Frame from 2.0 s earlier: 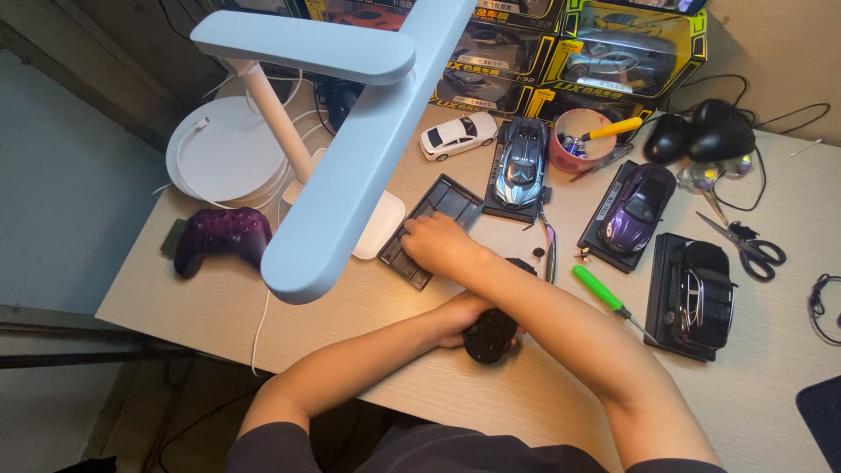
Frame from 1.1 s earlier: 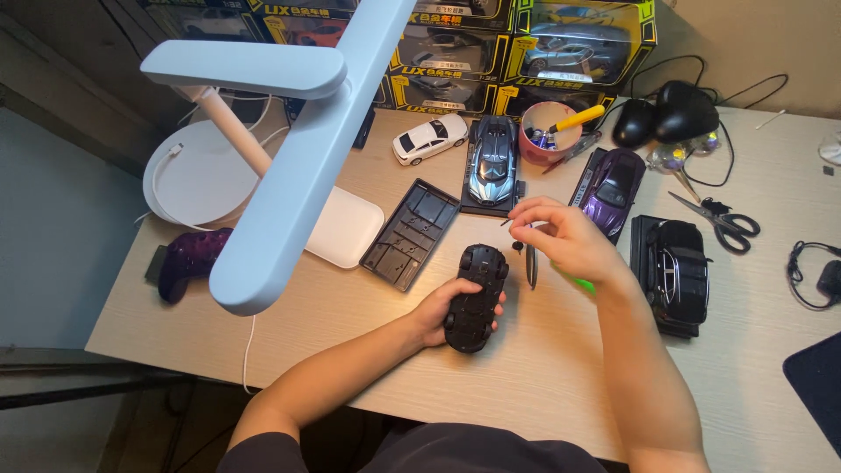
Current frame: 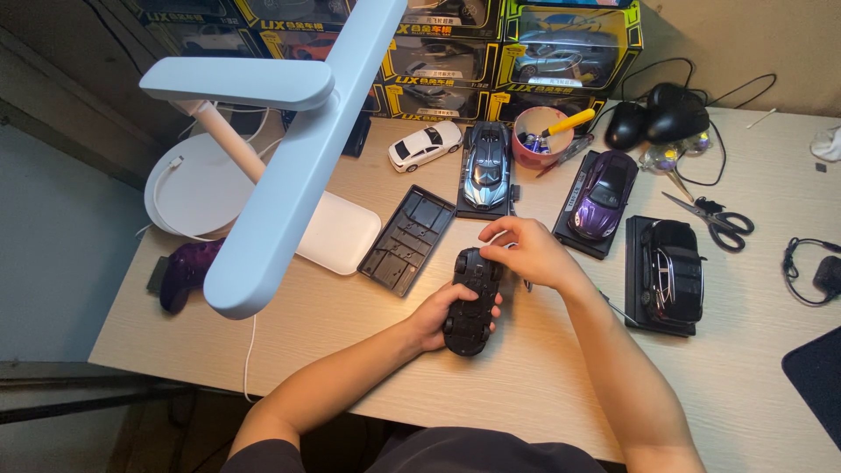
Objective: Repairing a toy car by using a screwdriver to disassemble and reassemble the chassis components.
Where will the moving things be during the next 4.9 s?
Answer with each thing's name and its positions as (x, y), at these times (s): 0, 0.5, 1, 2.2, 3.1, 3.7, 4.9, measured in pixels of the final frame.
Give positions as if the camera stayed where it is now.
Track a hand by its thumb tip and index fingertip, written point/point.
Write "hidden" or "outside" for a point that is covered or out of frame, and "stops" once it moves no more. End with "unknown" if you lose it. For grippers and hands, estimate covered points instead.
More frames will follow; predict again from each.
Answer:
black toy car with exposed underside: (472, 302) (469, 301) (470, 301) (478, 278) (470, 313) (471, 299) (468, 295)
left hand: (478, 296)/(492, 287) (476, 296)/(492, 290) (473, 278)/(497, 292) (423, 279)/(441, 288) (471, 280)/(493, 291) (460, 262)/(498, 288) (449, 252)/(495, 277)
right hand: (485, 253)/(482, 240) (483, 254)/(480, 239) (545, 213)/(541, 205) (395, 261)/(394, 264) (444, 254)/(451, 255) (502, 260)/(508, 257) (496, 260)/(496, 256)

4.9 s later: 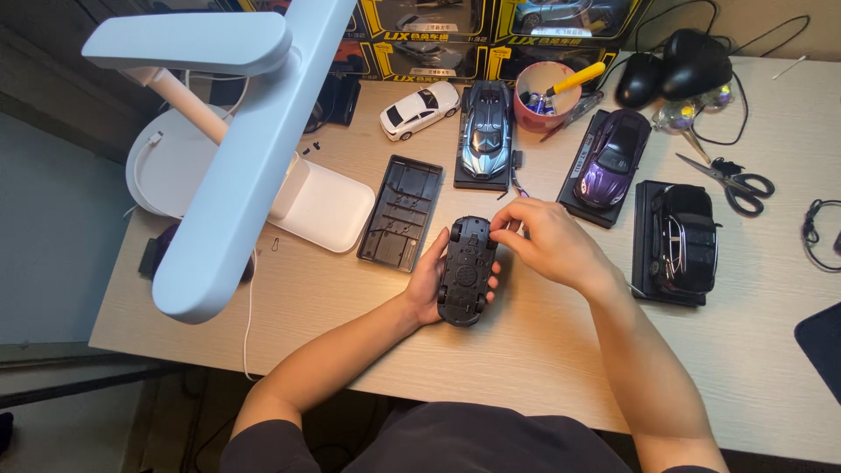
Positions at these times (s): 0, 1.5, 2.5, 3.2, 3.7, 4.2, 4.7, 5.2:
green-handled screwdriver: (588, 256) (588, 256) (588, 256) (588, 256) (566, 232) (529, 210) (527, 218) (535, 229)
left hand: (446, 226)/(495, 251) (458, 235)/(503, 266) (455, 233)/(499, 266) (446, 227)/(491, 251) (447, 227)/(491, 254) (453, 231)/(497, 260) (461, 235)/(502, 269) (466, 240)/(504, 278)
right hand: (495, 234)/(495, 230) (489, 241)/(489, 229) (486, 232)/(486, 218) (569, 234)/(579, 236) (581, 236)/(583, 237) (544, 207)/(542, 191) (531, 209)/(543, 202) (533, 218)/(575, 221)

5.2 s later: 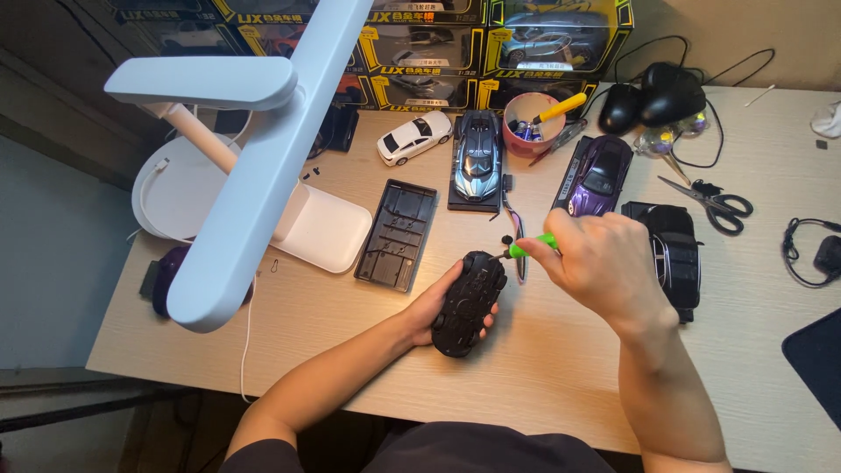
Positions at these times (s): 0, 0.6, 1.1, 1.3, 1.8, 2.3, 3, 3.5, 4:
right hand: (523, 238)/(563, 241) (522, 238)/(547, 224) (527, 236)/(563, 247) (528, 236)/(543, 227) (522, 252)/(541, 243) (522, 237)/(562, 243) (529, 241)/(539, 235) (512, 248)/(557, 249) (521, 246)/(543, 230)

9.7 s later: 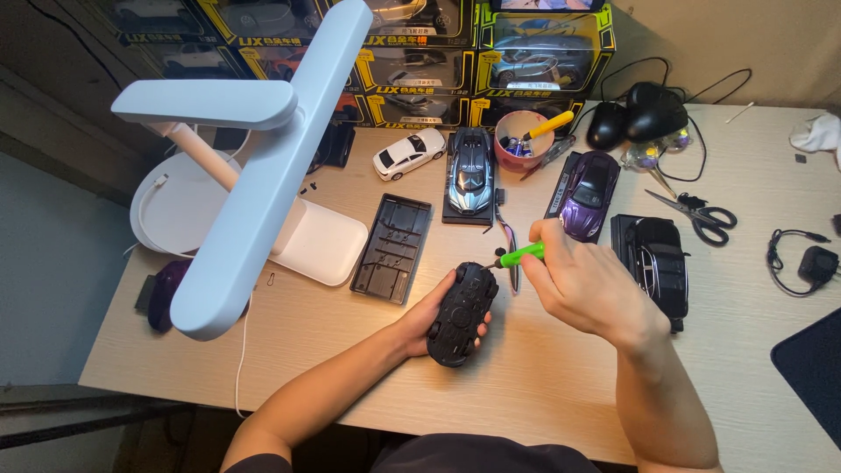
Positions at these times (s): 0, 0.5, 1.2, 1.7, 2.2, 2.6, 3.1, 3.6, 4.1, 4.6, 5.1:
black toy car with exposed underside: (461, 314) (463, 315) (463, 316) (463, 313) (455, 300) (456, 298) (453, 294) stops
green-handled screwdriver: (515, 258) (515, 261) (513, 255) (516, 256) (474, 323) (466, 334) (475, 331) (493, 319) (498, 305) (493, 317) (518, 330)
left hand: (455, 269)/(490, 309) (457, 270)/(492, 310) (458, 273)/(492, 310) (454, 270)/(492, 307) (437, 261)/(478, 282) (441, 268)/(478, 283) (432, 264)/(473, 278) (425, 259)/(472, 283) (427, 261)/(470, 270) stops
right hand: (525, 258)/(535, 244) (516, 252)/(553, 255) (520, 248)/(532, 228) (522, 250)/(552, 247) (479, 328)/(477, 312) (466, 342)/(475, 328) (479, 335)/(488, 323) (505, 329)/(511, 310) (511, 313)/(516, 295) (502, 328)/(510, 310) (515, 338)/(530, 318)

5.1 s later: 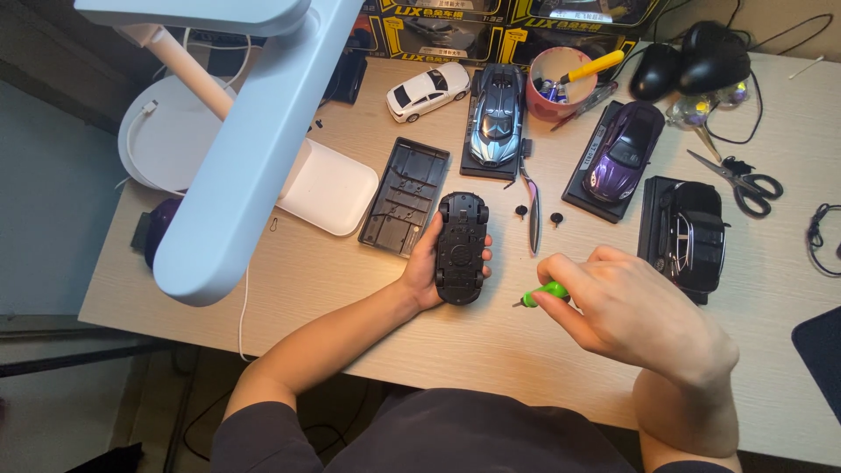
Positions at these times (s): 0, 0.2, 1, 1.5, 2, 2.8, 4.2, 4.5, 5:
black toy car with exposed underside: (461, 248) (461, 248) (474, 261) (475, 264) (469, 255) (421, 220) (342, 184) (350, 186) (354, 185)
green-handled screwdriver: (540, 296) (543, 288) (560, 280) (560, 281) (547, 265) (591, 247) (456, 220) (439, 203) hidden
left hand: (439, 213)/(485, 224) (440, 214)/(486, 227) (462, 225)/(503, 244) (465, 228)/(506, 247) (454, 220)/(495, 232) (381, 186)/(440, 184) (312, 163)/(346, 148) (327, 167)/(360, 151) (323, 164)/(368, 153)
right hand: (536, 303)/(555, 284) (544, 299)/(560, 274) (564, 293)/(579, 269) (565, 292)/(578, 268) (557, 283)/(569, 256) (604, 264)/(618, 239) (463, 271)/(463, 239) (406, 256)/(406, 239) (400, 249)/(410, 254)

